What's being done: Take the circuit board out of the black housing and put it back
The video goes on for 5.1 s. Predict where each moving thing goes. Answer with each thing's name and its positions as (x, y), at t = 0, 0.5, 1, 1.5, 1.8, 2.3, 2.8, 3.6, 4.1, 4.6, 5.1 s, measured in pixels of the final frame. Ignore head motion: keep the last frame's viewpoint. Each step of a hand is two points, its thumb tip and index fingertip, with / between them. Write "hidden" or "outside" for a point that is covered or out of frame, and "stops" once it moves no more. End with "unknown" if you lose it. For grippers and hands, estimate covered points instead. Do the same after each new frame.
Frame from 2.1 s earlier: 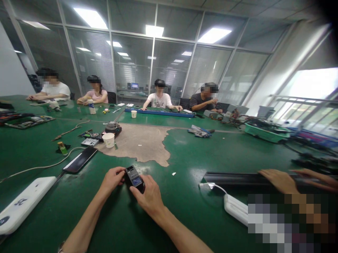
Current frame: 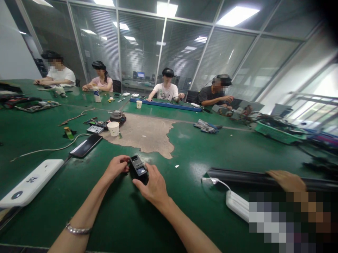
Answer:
black plastic housing: (138, 169) (141, 169) (143, 168) (149, 167) (149, 167) (165, 164) (165, 166) (157, 162) (154, 162) (154, 163) (151, 164)
green circuit board with display: hidden hidden hidden hidden hidden (148, 170) (150, 166) (149, 166) (144, 162) hidden hidden
left hand: (129, 164)/(131, 159) (137, 164)/(136, 159) (140, 164)/(141, 157) (142, 165)/(144, 157) (140, 167)/(143, 155) (144, 178)/(141, 152) (151, 178)/(143, 150) (152, 179)/(145, 149) (151, 179)/(142, 149) stops
right hand: (137, 180)/(144, 164) (171, 152)/(164, 156) (190, 147)/(181, 149) (148, 174)/(153, 169) (149, 172)/(154, 167) (167, 167)/(170, 163) (165, 174)/(170, 168) (157, 169)/(160, 166) (153, 170)/(158, 168) (152, 171)/(157, 166) (149, 173)/(155, 165)

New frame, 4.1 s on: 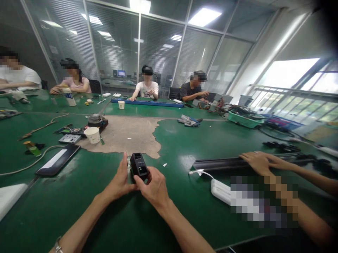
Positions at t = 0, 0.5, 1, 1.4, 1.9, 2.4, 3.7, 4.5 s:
black plastic housing: (139, 167) (139, 168) (137, 170) (136, 173) (135, 172) (151, 166) (132, 169) (131, 173)
green circuit board with display: (129, 168) hidden hidden hidden hidden (135, 172) (124, 166) hidden
left hand: (138, 185)/(126, 154) (139, 185)/(126, 155) (137, 185)/(125, 155) (137, 187)/(126, 156) (136, 185)/(126, 156) (137, 186)/(126, 155) (131, 186)/(120, 157) (134, 189)/(123, 156)
right hand: (139, 176)/(144, 173) (138, 177)/(143, 171) (135, 180)/(141, 170) (136, 181)/(139, 171) (135, 179)/(139, 172) (153, 171)/(155, 168) (130, 174)/(137, 168) (128, 184)/(137, 176)

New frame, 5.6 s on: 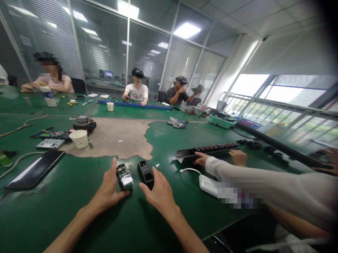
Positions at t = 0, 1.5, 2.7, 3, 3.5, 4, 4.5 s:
black plastic housing: (146, 174) (120, 175) (140, 170) (141, 169) (123, 170) (116, 175) (120, 174)
green circuit board with display: (125, 177) hidden (120, 177) (119, 177) (112, 177) hidden hidden
left hand: (127, 190)/(114, 160) (110, 177)/(114, 165) (120, 191)/(114, 159) stops
right hand: (144, 183)/(153, 169) (115, 190)/(126, 178) (139, 178)/(146, 171) (142, 174)/(144, 169) (125, 173)/(129, 170) (115, 185)/(122, 173) (117, 183)/(125, 178)

